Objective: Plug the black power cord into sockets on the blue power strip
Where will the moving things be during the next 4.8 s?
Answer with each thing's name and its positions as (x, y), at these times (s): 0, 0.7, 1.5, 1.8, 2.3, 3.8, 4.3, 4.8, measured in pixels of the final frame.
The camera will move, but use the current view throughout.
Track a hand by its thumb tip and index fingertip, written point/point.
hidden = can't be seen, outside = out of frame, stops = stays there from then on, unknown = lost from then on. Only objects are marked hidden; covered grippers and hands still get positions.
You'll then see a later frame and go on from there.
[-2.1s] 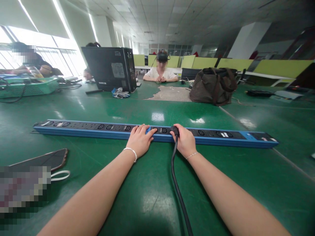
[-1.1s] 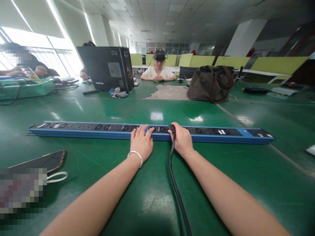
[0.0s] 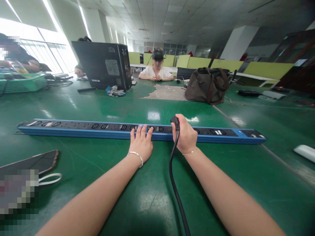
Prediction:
black power cord with plug: (171, 170) (229, 178) (219, 179) (219, 180) (218, 182) hidden (255, 182) (253, 183)
right hand: (172, 126)/(173, 118) (212, 125)/(209, 123) (207, 130)/(206, 125) stops

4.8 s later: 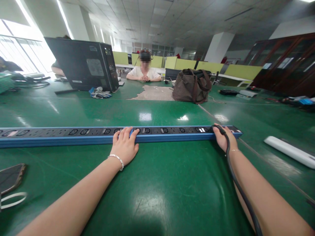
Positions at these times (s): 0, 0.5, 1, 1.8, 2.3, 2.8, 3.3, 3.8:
black power cord with plug: (233, 175) (232, 174) (228, 173) (217, 171) (216, 171) (216, 168) (216, 172) (243, 170)
long blue power strip: (139, 134) (139, 134) (136, 134) (125, 135) stops
right hand: (214, 128)/(213, 125) (214, 128)/(212, 125) (213, 128)/(211, 125) (200, 128)/(199, 125) (201, 128)/(200, 125) (200, 128)/(199, 125) (202, 128)/(200, 125) (229, 125)/(223, 122)

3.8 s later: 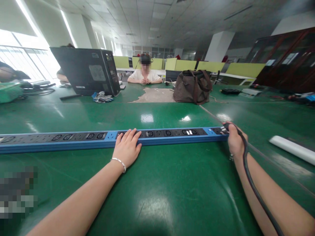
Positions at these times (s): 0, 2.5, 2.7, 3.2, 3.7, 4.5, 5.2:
black power cord with plug: (247, 172) (230, 181) (229, 180) (226, 179) (225, 180) (225, 182) (223, 179)
right hand: (230, 125)/(225, 123) (206, 127)/(201, 126) (205, 127)/(201, 125) (204, 128)/(203, 126) (202, 128)/(201, 125) (202, 130)/(201, 126) (203, 129)/(200, 127)

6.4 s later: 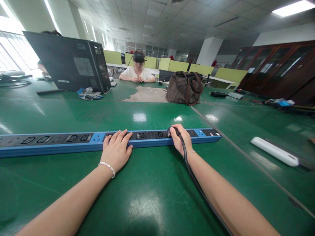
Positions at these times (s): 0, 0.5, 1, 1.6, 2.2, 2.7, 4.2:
black power cord with plug: (192, 176) (186, 177) (191, 175) (181, 178) (181, 176) (182, 177) (147, 177)
right hand: (172, 128)/(170, 128) (169, 131)/(169, 128) (172, 129)/(171, 128) (168, 132)/(168, 131) (168, 132)/(168, 132) (169, 132)/(174, 138) (133, 131)/(133, 129)

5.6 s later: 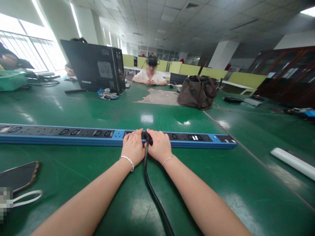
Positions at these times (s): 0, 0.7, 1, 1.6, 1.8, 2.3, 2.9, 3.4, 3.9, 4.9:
black power cord with plug: (147, 177) (146, 181) (147, 184) (150, 187) (150, 186) (159, 180) (101, 189) (101, 189) (103, 192) (107, 193)
left hand: (145, 141)/(143, 130) (146, 138)/(151, 131) (150, 135)/(150, 131) (152, 135)/(150, 134) (152, 134)/(150, 133) (150, 119)/(145, 116) (109, 129)/(106, 129) (117, 130)/(112, 129) (120, 131)/(114, 130) (120, 132)/(116, 131)
right hand: (148, 141)/(146, 132) (164, 140)/(162, 134) (164, 140)/(162, 134) (164, 139)/(162, 134) (162, 142)/(161, 133) (161, 142)/(160, 133) unknown

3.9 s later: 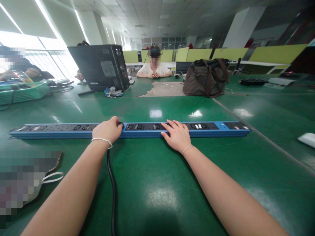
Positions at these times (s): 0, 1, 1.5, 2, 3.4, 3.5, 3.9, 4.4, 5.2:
black power cord with plug: (111, 176) (114, 177) (117, 178) (94, 177) (82, 184) (81, 186) (82, 186) (85, 180) (73, 172)
left hand: (122, 124)/(118, 124) (123, 125)/(120, 125) (122, 125)/(119, 124) (86, 120)/(84, 119) (94, 125)/(91, 125) (94, 125)/(91, 125) (95, 125)/(91, 125) (95, 124)/(91, 124) (86, 107)/(82, 106)

